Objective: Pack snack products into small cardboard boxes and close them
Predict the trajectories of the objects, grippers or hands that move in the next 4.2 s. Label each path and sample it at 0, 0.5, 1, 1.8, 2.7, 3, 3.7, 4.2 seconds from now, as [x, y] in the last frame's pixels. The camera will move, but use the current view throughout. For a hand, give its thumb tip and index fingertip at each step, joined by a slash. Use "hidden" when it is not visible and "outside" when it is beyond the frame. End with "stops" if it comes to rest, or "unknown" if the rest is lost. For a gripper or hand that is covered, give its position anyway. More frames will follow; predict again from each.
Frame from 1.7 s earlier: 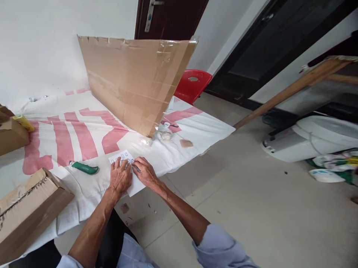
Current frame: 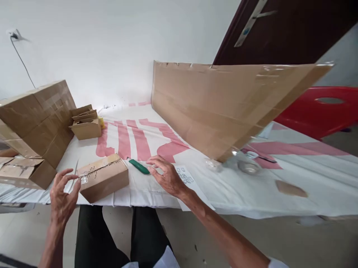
small taped cardboard box: [103, 178] [104, 179] [107, 181] [109, 184] [108, 180] [109, 181] [112, 183] [108, 178]
green utility knife: [139, 166] [139, 166] [135, 166] [95, 172] [127, 155] [137, 161] [98, 174] [138, 168]
left hand: [79, 178]/[79, 179] [84, 185]/[83, 180] [87, 190]/[88, 176] [88, 193]/[88, 176] [88, 191]/[86, 174] [90, 192]/[88, 174] [92, 194]/[91, 175] [91, 196]/[87, 171]
right hand: [148, 166]/[144, 165] [122, 177]/[118, 172] [139, 171]/[136, 169] [96, 172]/[98, 174] [127, 158]/[130, 160] [135, 163]/[136, 165] [101, 174]/[103, 171] [140, 169]/[139, 170]

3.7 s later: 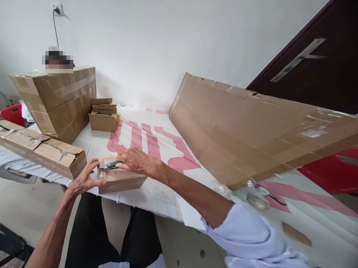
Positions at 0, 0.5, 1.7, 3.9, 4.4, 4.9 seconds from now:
small taped cardboard box: [121, 177] [119, 171] [116, 174] [109, 171] [117, 177] [118, 179]
green utility knife: [115, 164] [151, 169] [149, 180] stops
red snack packet: hidden hidden hidden [116, 174] [116, 174] [109, 180]
left hand: [104, 181]/[104, 163] [103, 183]/[102, 158] [96, 181]/[100, 162] [97, 183]/[95, 156] [100, 190]/[98, 158] [100, 193]/[97, 159]
right hand: [117, 165]/[119, 163] [152, 170]/[150, 172] [120, 150]/[122, 152] [220, 184]/[219, 180] [190, 165]/[185, 160] [115, 178]/[110, 177]

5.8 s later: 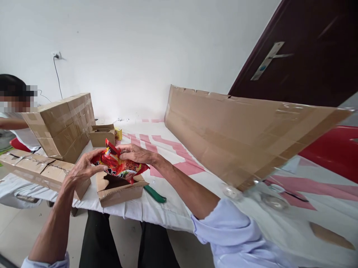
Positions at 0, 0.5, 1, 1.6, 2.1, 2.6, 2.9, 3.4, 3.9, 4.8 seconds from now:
small taped cardboard box: [120, 188] [120, 188] [120, 188] [120, 188] [122, 178] [109, 148] [105, 148] [104, 148] [104, 145] [106, 141]
red snack packet: [119, 162] [113, 144] [114, 152] [113, 118] [122, 151] [121, 143] [121, 139] stops
small taped cardboard box: [60, 178] [60, 178] [60, 178] [60, 178] [60, 178] [60, 178] [60, 178] [60, 178] [60, 178] [101, 186]
left hand: [109, 169]/[108, 150] [104, 146]/[102, 147] [104, 152]/[104, 153] [103, 127]/[94, 125] [110, 198]/[116, 186] [95, 153]/[99, 152] [91, 155]/[95, 146] [113, 164]/[107, 162] unknown
right hand: [118, 159]/[110, 154] [124, 142]/[123, 145] [122, 147]/[125, 153] [129, 126]/[126, 119] [125, 147]/[126, 146] [121, 142]/[121, 142] [120, 161]/[120, 155] [148, 190]/[145, 183] [151, 192]/[148, 186] [150, 193]/[148, 189]

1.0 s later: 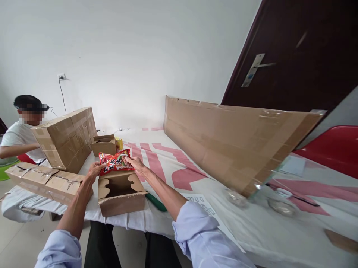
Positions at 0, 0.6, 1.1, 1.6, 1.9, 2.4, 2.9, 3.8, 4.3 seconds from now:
small taped cardboard box: [121, 194] [121, 194] [123, 186] [110, 157] [107, 158] [106, 157] [106, 155] [107, 151] [107, 151]
red snack packet: [116, 162] [113, 130] [124, 160] [123, 152] [122, 148] stops
small taped cardboard box: [67, 187] [67, 187] [67, 187] [67, 187] [67, 187] [67, 187] [67, 187] [103, 196] [119, 199]
left hand: [106, 162]/[106, 163] [103, 138]/[96, 136] [112, 207]/[118, 195] [97, 163]/[101, 161] [93, 165]/[97, 156] [115, 173]/[110, 171] unknown
right hand: [122, 156]/[126, 162] [126, 137]/[124, 130] [126, 156]/[127, 155] [122, 151]/[122, 152] [121, 170]/[121, 164] [151, 199]/[147, 192] [153, 201]/[151, 194] [153, 202]/[150, 198] [141, 191]/[138, 184]

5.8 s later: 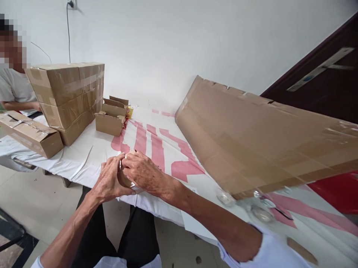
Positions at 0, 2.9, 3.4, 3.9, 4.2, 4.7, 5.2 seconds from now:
small taped cardboard box: [126, 177] hidden [124, 181] [119, 182] stops

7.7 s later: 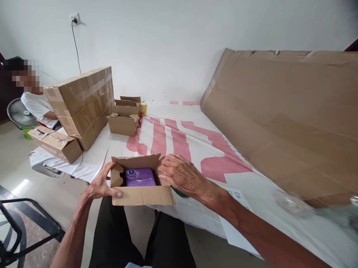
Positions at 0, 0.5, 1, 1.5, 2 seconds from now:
left hand: [123, 194]/[118, 162] [123, 202]/[118, 164] [123, 205]/[119, 164] stops
right hand: [159, 172]/[160, 175] [151, 178]/[142, 174] [150, 178]/[139, 173] stops

